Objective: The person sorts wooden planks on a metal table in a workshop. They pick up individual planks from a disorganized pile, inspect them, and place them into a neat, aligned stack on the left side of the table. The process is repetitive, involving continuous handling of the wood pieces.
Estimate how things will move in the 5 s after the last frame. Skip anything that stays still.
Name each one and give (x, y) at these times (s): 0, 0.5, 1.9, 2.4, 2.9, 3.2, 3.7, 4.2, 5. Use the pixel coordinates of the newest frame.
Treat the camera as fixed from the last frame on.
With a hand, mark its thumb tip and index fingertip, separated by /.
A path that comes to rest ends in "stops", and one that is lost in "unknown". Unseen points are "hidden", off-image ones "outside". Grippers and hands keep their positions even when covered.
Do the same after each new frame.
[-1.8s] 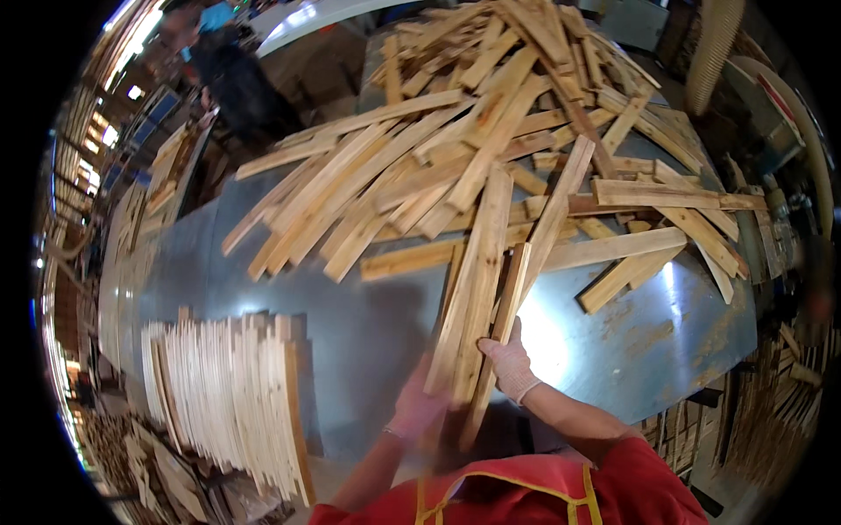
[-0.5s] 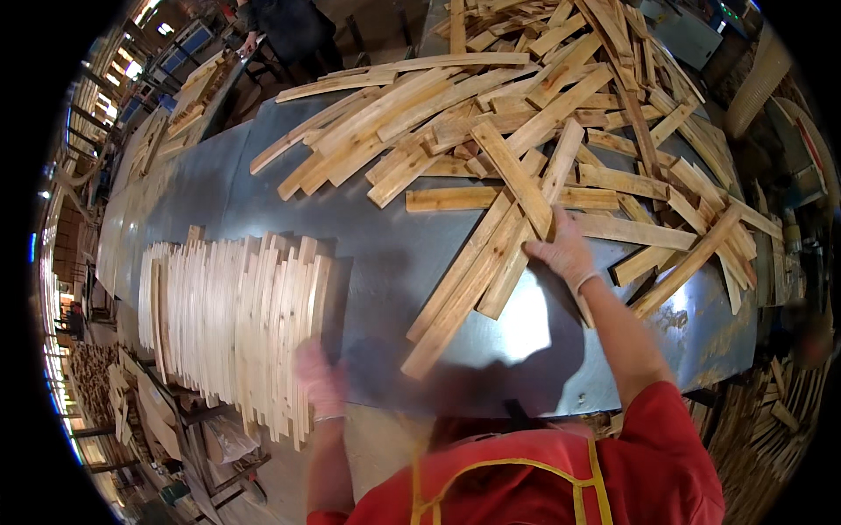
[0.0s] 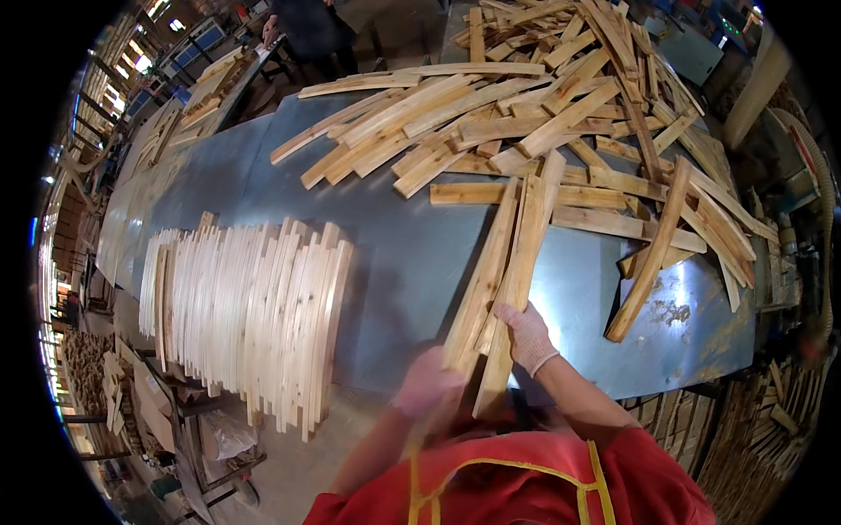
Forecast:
yellowish wooden plank: (516, 289) (378, 342) (280, 364) stops
bunch of pale planks: (484, 278) (360, 311) (345, 325) (345, 325) hidden hidden hidden hidden hidden
brown wooden plank: (654, 252) (654, 252) (609, 236) (542, 285) (504, 287) (419, 323) (335, 331) (335, 305) (371, 321)
pale wooden plank: hidden hidden (667, 211) (652, 201) (576, 296) (438, 331) (370, 302) (359, 326) hidden
tan wooden plank: hidden hidden hidden hidden (642, 200) (642, 200) (642, 200) (607, 273) (550, 285)
pale wooden plank: hidden hidden hidden hidden hidden hidden hidden (613, 178) (532, 234)
left hand: (465, 374)/(460, 359) (364, 380)/(341, 361) (396, 388)/(376, 354) (500, 352)/(480, 318) (486, 370)/(490, 338) (427, 409)/(426, 377) (350, 414)/(357, 387) (345, 391)/(349, 374) (493, 263)/(491, 233)
right hand: (496, 305)/(500, 291) (381, 382)/(391, 361) (562, 272)/(579, 256) (654, 235)/(671, 212) (557, 352)/(553, 340) (444, 415)/(444, 386) (366, 380)/(377, 357) (607, 263)/(632, 251) (552, 355)/(566, 327)

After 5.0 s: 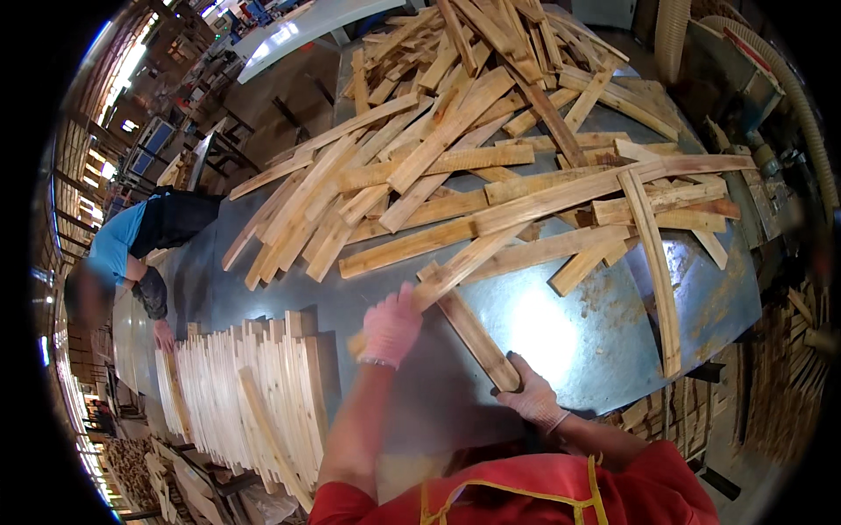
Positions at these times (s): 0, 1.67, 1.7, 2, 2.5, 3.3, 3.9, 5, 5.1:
tan wooden plank: (469, 328) (470, 315) (470, 312) (396, 348) (325, 408) (339, 396) hidden hidden hidden
pale wooden plank: (453, 273) (453, 311) (454, 311) (383, 346) (316, 407) (328, 398) hidden hidden hidden
rough-edged wooden plank: (660, 203) (663, 203) (663, 204) (628, 216) (520, 305) (417, 360) (470, 325) (449, 348) (414, 356)
pinkish wooden plank: (539, 252) (539, 252) (539, 252) (539, 252) (539, 252) (539, 252) (539, 252) (457, 341) (425, 353)
wide yellowish plank: hidden (674, 227) (674, 227) (674, 227) (573, 332) (553, 224) (553, 224) hidden hidden
left hand: (414, 318)/(405, 289) (484, 349)/(479, 333) (482, 347)/(476, 332) (411, 399)/(403, 389) (379, 445)/(348, 423) (355, 454)/(325, 435) (388, 440)/(364, 419) (453, 439)/(426, 408) (443, 430)/(410, 403)
right hand: (497, 393)/(513, 357) (649, 211)/(646, 221) (659, 206)/(652, 216) (630, 214)/(625, 212) (520, 370)/(524, 355) (469, 368)/(452, 340) (478, 353)/(492, 327) (459, 362)/(473, 320) (420, 374)/(439, 337)

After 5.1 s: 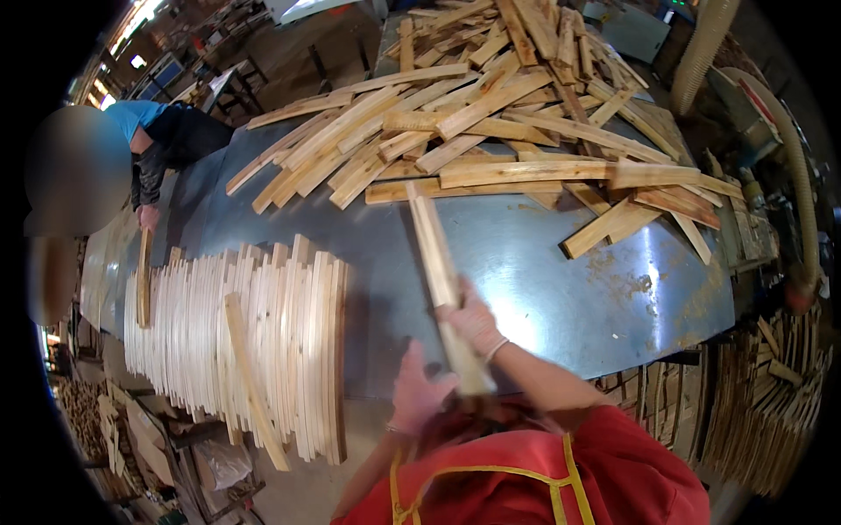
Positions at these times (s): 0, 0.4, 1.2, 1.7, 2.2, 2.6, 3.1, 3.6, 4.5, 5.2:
rough-edged wooden plank: (438, 289) (332, 351) (345, 339) hidden hidden hidden hidden hidden hidden hidden
pinkish wooden plank: (449, 286) (344, 350) (356, 348) hidden hidden hidden hidden hidden hidden hidden
golden wooden plank: (631, 220) (627, 224) (547, 265) (445, 315) (349, 349) (359, 346) hidden hidden hidden hidden
pale wooden plank: (631, 173) (631, 173) (616, 126) (581, 193) (363, 322) (374, 327) (374, 327) (374, 327) hidden hidden
orange-brown wooden plank: hidden hidden hidden (581, 242) (581, 242) (586, 269) (537, 320) (448, 374) (362, 347) hidden
pair of wooden planks: hidden hidden hidden (646, 228) (646, 228) (646, 228) (596, 270) (533, 312) (471, 338) (383, 343)
tan wooden plank: hidden hidden hidden hidden hidden (720, 179) (720, 179) (720, 179) (720, 179) (468, 247)
left hand: (448, 374)/(417, 344) (349, 400)/(324, 382) (474, 343)/(463, 307) (439, 399)/(435, 377) (394, 401)/(369, 375) (447, 392)/(434, 361) (490, 355)/(487, 321) (428, 404)/(417, 385) (407, 346)/(388, 322) (395, 407)/(375, 384)
right hand: (436, 312)/(455, 281) (547, 256)/(570, 237) (548, 161)/(554, 137) (580, 212)/(583, 200) (373, 368)/(379, 349) (530, 251)/(530, 240) (580, 265)/(615, 254) (542, 287)/(570, 267) (464, 332)/(496, 293) (455, 256)/(451, 234)

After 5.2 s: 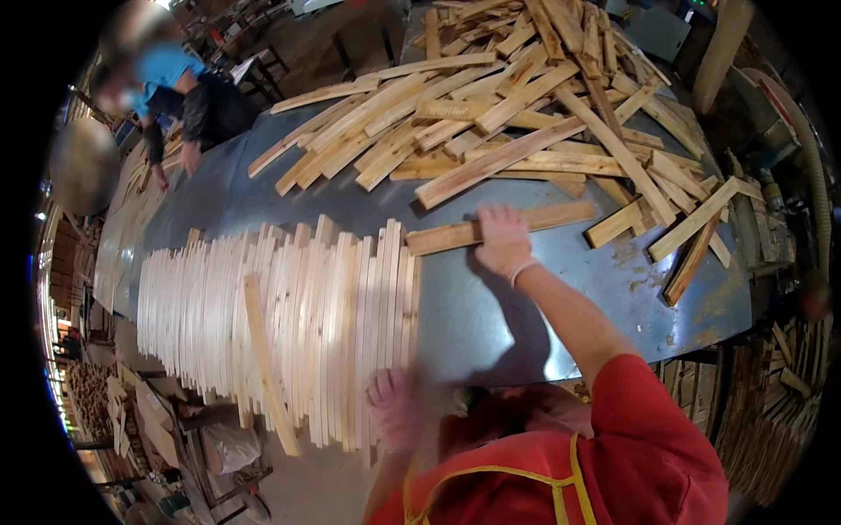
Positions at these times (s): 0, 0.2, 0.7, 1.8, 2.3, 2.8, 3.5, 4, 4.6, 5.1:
tan wooden plank: (499, 227) (490, 238) (540, 136) (433, 293) (425, 310) hidden hidden hidden hidden hidden
reddish streaked plank: (499, 161) (499, 161) (569, 136) (416, 302) (409, 310) hidden hidden hidden hidden hidden
pale wooden plank: (615, 151) (615, 151) (625, 151) (453, 302) hidden hidden hidden hidden hidden hidden
pale and brown plank pair: (694, 230) (694, 230) (694, 230) (694, 230) (688, 244) (623, 250) (506, 294) (440, 352) hidden hidden
short pale plank: hidden hidden hidden (690, 214) (690, 214) (690, 214) (662, 224) (507, 318) (495, 297) hidden
bundle of aligned planks: hidden hidden hidden hidden hidden hidden hidden (417, 350) (461, 331) (457, 319)
left hand: (413, 394)/(394, 369) (423, 389)/(407, 361) (487, 224)/(458, 183) (457, 385)/(432, 353) (466, 399)/(452, 362) (576, 345)/(564, 296) (514, 402)/(496, 375) (383, 437)/(356, 436) (423, 386)/(405, 377) (436, 319)/(409, 326)
right hand: (482, 241)/(478, 219) (490, 262)/(497, 242) (628, 182)/(634, 165) (438, 357)/(444, 319) (670, 244)/(702, 244) (626, 290)/(619, 271) (652, 227)/(653, 194) (500, 212)/(505, 232) (478, 277)/(491, 251) (476, 290)/(486, 259)

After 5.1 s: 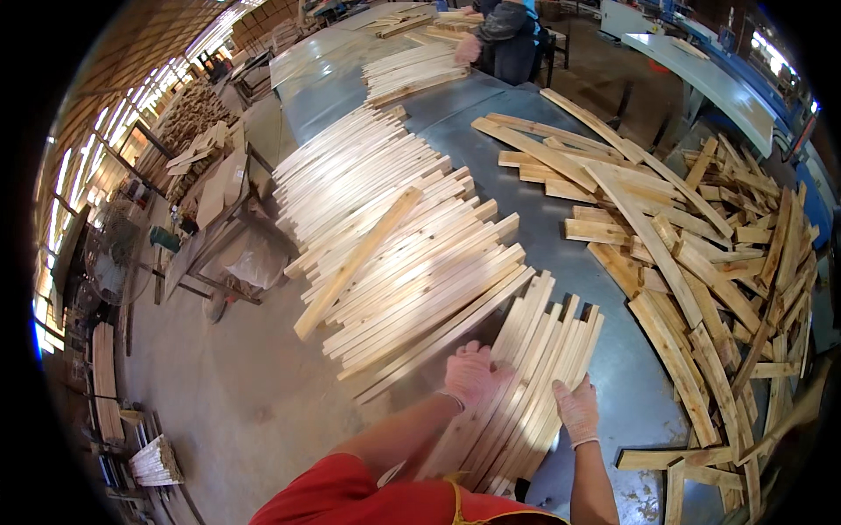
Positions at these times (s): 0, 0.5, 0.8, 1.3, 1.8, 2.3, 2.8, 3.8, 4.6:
bundle of aligned planks: (519, 387) (650, 323) (535, 416) (502, 374) (501, 368) (501, 368) (501, 368) (488, 343) (454, 254)
dark yellow wooden plank: (677, 458) (677, 458) (677, 458) (677, 458) (672, 465) (543, 436) (518, 432) (510, 379) hidden
left hand: (509, 373)/(484, 354) (573, 372)/(537, 266) (475, 379)/(480, 338) (423, 364)/(445, 348) (448, 467)/(474, 450) (403, 481)/(412, 472) (441, 482)/(438, 475) (463, 395)/(444, 361) (400, 312)/(411, 275)
right hand: (554, 385)/(582, 370) (677, 395)/(717, 359) (566, 443)/(605, 425) (505, 429)/(532, 416) (646, 449)/(659, 469) (471, 492)/(501, 466) (518, 426)/(539, 413) (505, 404)/(532, 388) (427, 291)/(460, 310)

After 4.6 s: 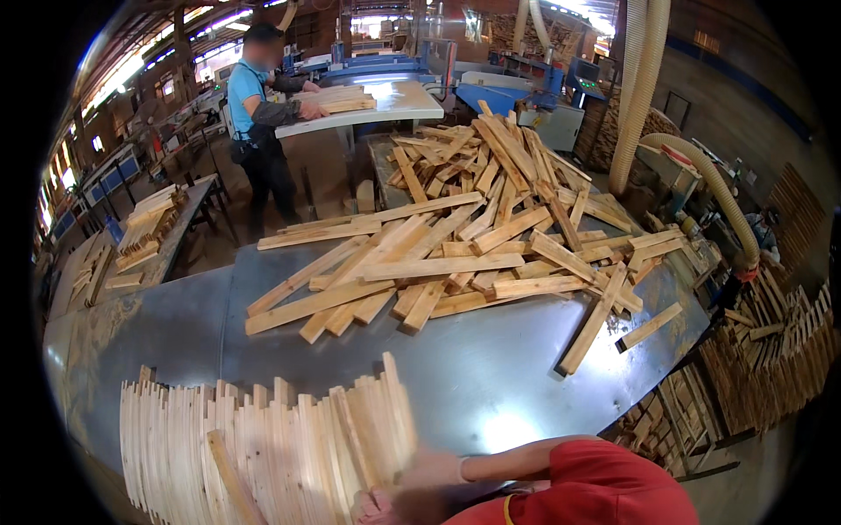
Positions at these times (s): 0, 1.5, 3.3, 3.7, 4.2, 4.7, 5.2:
bundle of aligned planks: (368, 433) (302, 496) hidden hidden hidden hidden hidden
tan wooden plank: (593, 319) (468, 409) (576, 329) (522, 371) (355, 485) hidden hidden
short pale plank: hidden hidden (648, 313) (535, 384) (325, 487) (340, 480) hidden
long golden plank: hidden hidden (480, 283) (480, 283) (480, 283) (400, 359) (402, 403)
orange-brown wooden plank: hidden hidden hidden (578, 306) (578, 306) (434, 341) (495, 415)
left hand: (410, 502)/(372, 480) (460, 464)/(443, 447) (540, 382)/(532, 378) (491, 433)/(477, 426) outside (397, 402)/(359, 382) (405, 475)/(385, 454)
right hand: (405, 471)/(426, 449) (566, 363)/(559, 353) (645, 347)/(652, 347) (518, 412)/(507, 409) (506, 369)/(500, 354) (499, 347)/(492, 320) (511, 415)/(500, 387)

